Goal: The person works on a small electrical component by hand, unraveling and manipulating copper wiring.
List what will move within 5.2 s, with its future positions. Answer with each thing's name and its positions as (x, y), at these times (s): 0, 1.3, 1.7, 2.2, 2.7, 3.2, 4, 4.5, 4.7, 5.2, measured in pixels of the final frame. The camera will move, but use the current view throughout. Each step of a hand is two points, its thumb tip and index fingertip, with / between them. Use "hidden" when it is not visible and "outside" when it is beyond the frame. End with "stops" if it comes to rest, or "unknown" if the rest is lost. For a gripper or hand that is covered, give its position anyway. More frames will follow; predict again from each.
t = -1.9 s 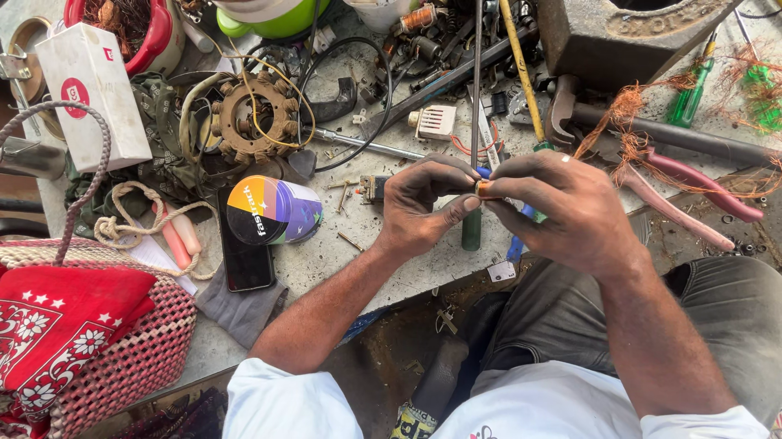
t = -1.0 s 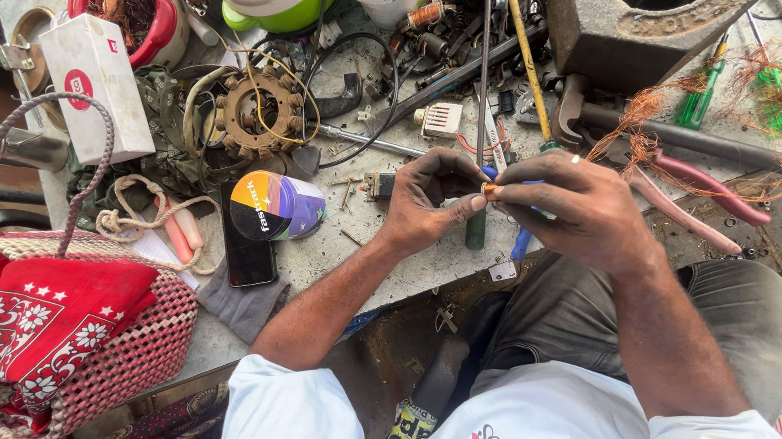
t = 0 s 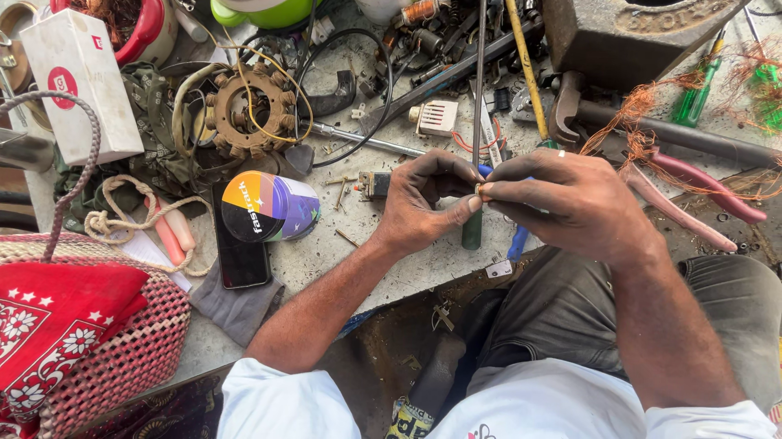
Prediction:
small copper wire coil: (481, 190) (474, 173) (471, 165) (469, 165) (477, 168) (464, 158) (476, 172) (468, 172) (468, 178) (476, 186)
left hand: (476, 206)/(470, 179) (467, 192)/(467, 167) (471, 182)/(479, 158) (471, 181)/(476, 157) (471, 180)/(478, 162) (466, 175)/(466, 154) (472, 192)/(468, 164) (463, 182)/(461, 167) (467, 188)/(466, 174) (471, 197)/(472, 181)
right hand: (496, 212)/(487, 190) (513, 175)/(507, 161) (491, 184)/(475, 161) (487, 185)/(467, 159) (507, 178)/(496, 155) (518, 135)/(536, 117) (496, 163)/(501, 163) (486, 181)/(476, 170) (490, 183)/(474, 175) (513, 176)/(488, 177)

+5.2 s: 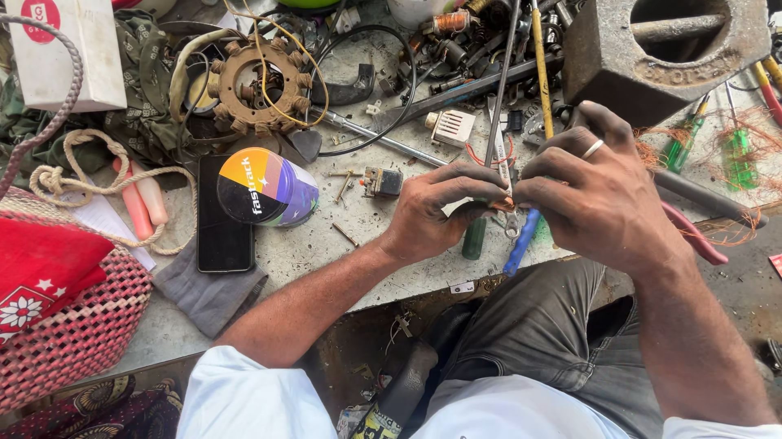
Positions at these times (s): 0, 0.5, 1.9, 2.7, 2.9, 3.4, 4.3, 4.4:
small copper wire coil: (502, 204) (503, 190) (491, 176) (494, 179) (500, 191) (503, 192) stops
left hand: (493, 213)/(504, 198) (495, 208)/(498, 184) (480, 190)/(482, 171) (488, 201)/(486, 178) (492, 207)/(491, 190) (492, 206)/(496, 187) (494, 213)/(494, 185) (493, 217)/(497, 186)
right hand: (538, 199)/(516, 196) (529, 195)/(528, 196) (516, 183)/(522, 182) (549, 228)/(569, 177) (520, 194)/(521, 174) (540, 184)/(546, 185) (532, 204)/(538, 198) (511, 221)/(520, 193)

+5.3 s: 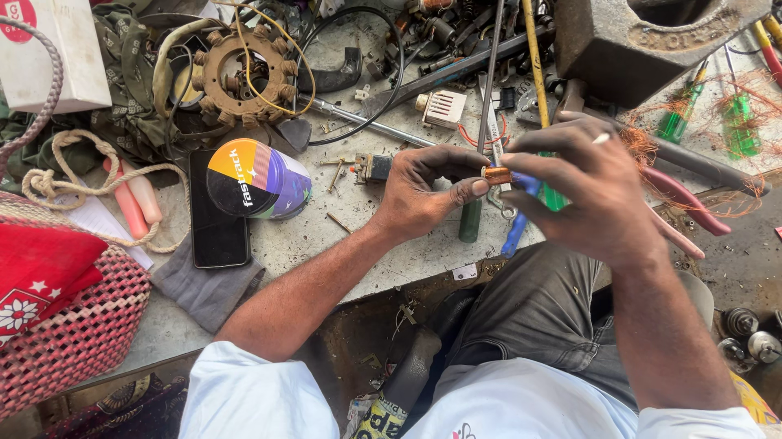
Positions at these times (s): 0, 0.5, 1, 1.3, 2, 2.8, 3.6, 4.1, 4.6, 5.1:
small copper wire coil: (496, 176) (495, 179) (494, 177) (495, 175) (494, 174) (499, 186) (492, 187) (496, 188) (496, 192) (490, 192)
left hand: (483, 192)/(485, 168) (486, 196)/(488, 172) (481, 192)/(482, 174) (479, 191)/(478, 172) (484, 199)/(480, 175) (486, 207)/(486, 181) (484, 201)/(483, 175) (486, 204)/(483, 179) stops
right hand: (501, 201)/(508, 169) (497, 196)/(493, 176) (504, 194)/(504, 173) (524, 181)/(527, 170) (502, 184)/(512, 185) (510, 184)/(516, 180) (484, 206)/(485, 180) (489, 206)/(499, 186) (502, 209)/(502, 191) (489, 212)/(486, 190)

